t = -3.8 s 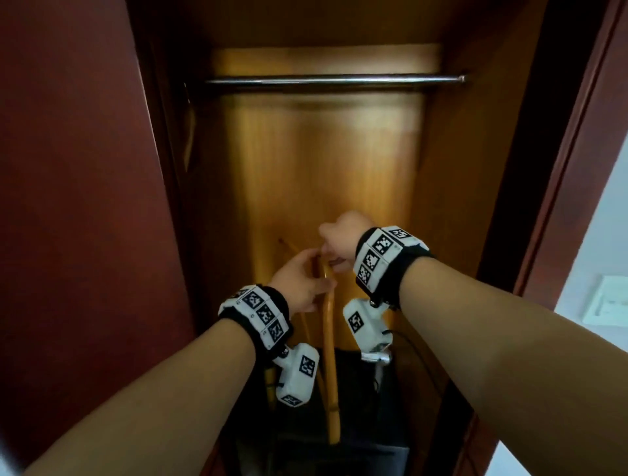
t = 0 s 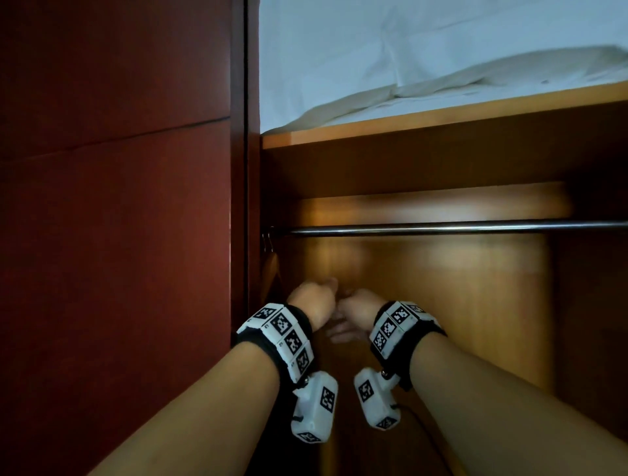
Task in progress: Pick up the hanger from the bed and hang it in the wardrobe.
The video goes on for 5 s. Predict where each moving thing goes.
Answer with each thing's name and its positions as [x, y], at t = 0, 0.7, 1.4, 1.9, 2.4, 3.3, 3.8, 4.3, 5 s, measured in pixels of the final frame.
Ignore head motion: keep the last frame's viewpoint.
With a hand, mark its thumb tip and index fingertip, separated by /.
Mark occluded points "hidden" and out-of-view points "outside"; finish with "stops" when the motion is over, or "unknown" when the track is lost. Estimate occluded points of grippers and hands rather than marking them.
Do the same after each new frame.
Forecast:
left hand: [329, 281]/[325, 296] [542, 381]/[546, 391] outside unknown
right hand: [325, 308]/[331, 306] [542, 393]/[538, 400] outside unknown

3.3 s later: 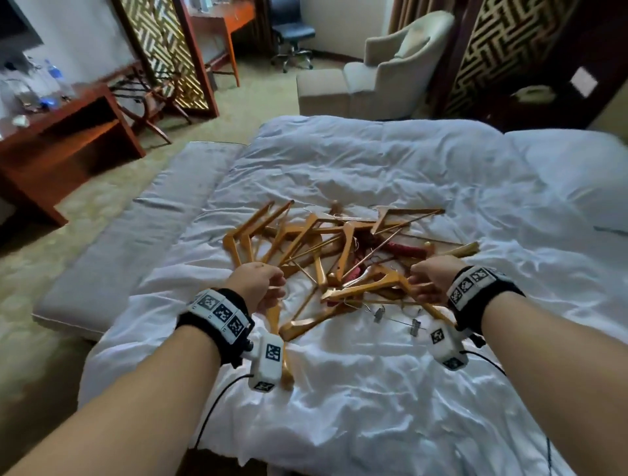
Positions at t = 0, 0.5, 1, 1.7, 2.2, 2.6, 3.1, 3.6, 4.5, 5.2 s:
wooden hanger: [347, 250] [347, 250] [347, 250] [347, 250] [355, 244] [351, 244] [267, 248] [44, 404] outside outside
left hand: [277, 273]/[281, 275] [300, 232]/[304, 236] [329, 243]/[331, 249] [355, 268]/[347, 276] [360, 258]/[355, 269] [344, 256]/[341, 260] [248, 281]/[245, 276] outside unknown
right hand: [412, 270]/[411, 276] [432, 255]/[429, 261] [405, 261]/[401, 267] [403, 277]/[399, 281] [399, 279]/[395, 284] [376, 254]/[369, 268] [270, 242]/[266, 267] outside/[19, 440] unknown

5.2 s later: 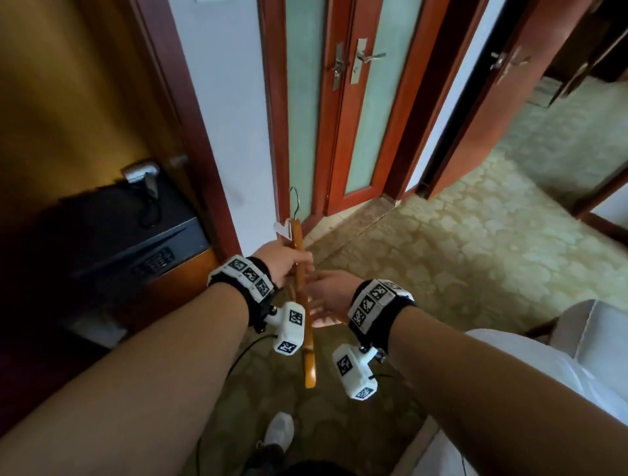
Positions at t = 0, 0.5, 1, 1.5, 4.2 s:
wooden hanger: [303, 294] [133, 281] outside outside hidden
left hand: [311, 260]/[308, 256] [161, 228]/[161, 226] outside outside unknown
right hand: [296, 294]/[296, 294] [142, 204]/[143, 203] outside outside outside

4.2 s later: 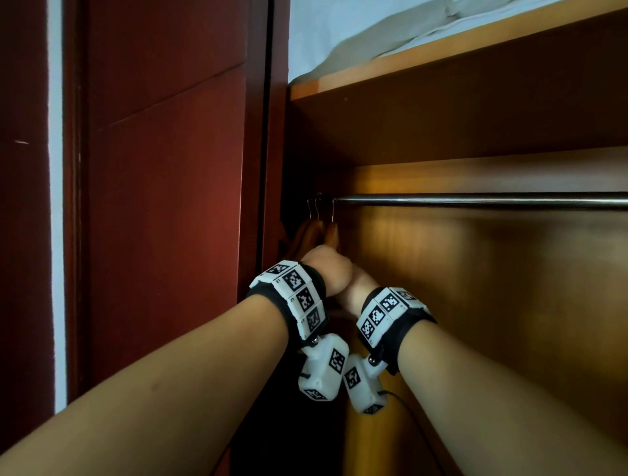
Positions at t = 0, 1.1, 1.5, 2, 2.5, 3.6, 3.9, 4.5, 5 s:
right hand: [326, 284]/[327, 286] [388, 301]/[405, 295] outside unknown

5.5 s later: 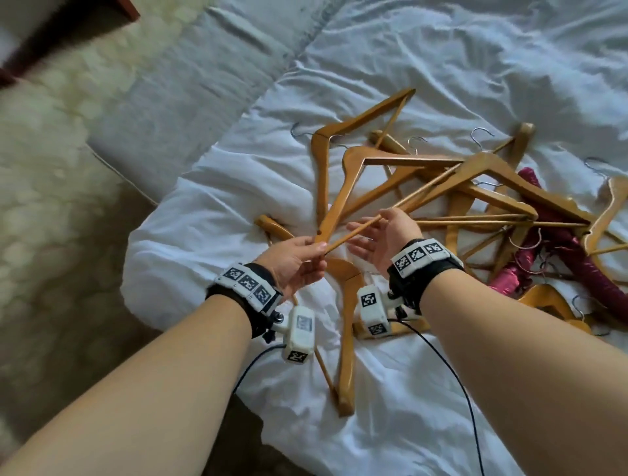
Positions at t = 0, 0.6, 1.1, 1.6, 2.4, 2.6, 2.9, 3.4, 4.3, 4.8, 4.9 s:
wooden hanger: [368, 182] [235, 272] outside hidden hidden hidden hidden hidden hidden hidden hidden
left hand: [326, 247]/[328, 248] [163, 412]/[152, 397] outside unknown
right hand: [377, 214]/[360, 222] [185, 255]/[223, 258] unknown

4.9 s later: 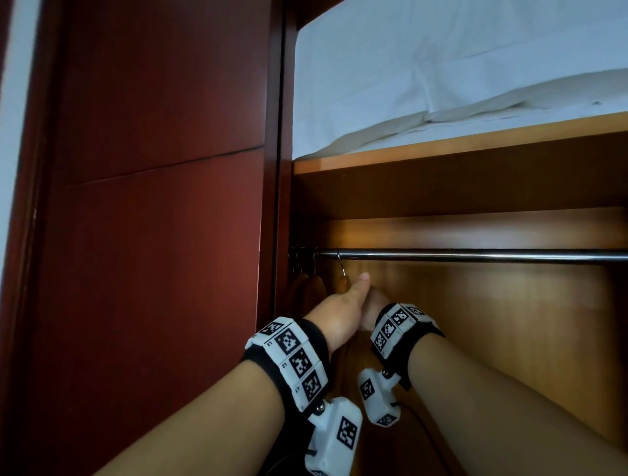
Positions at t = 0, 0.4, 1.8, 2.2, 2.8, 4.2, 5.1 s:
wooden hanger: [344, 309] [333, 292] hidden hidden hidden hidden hidden

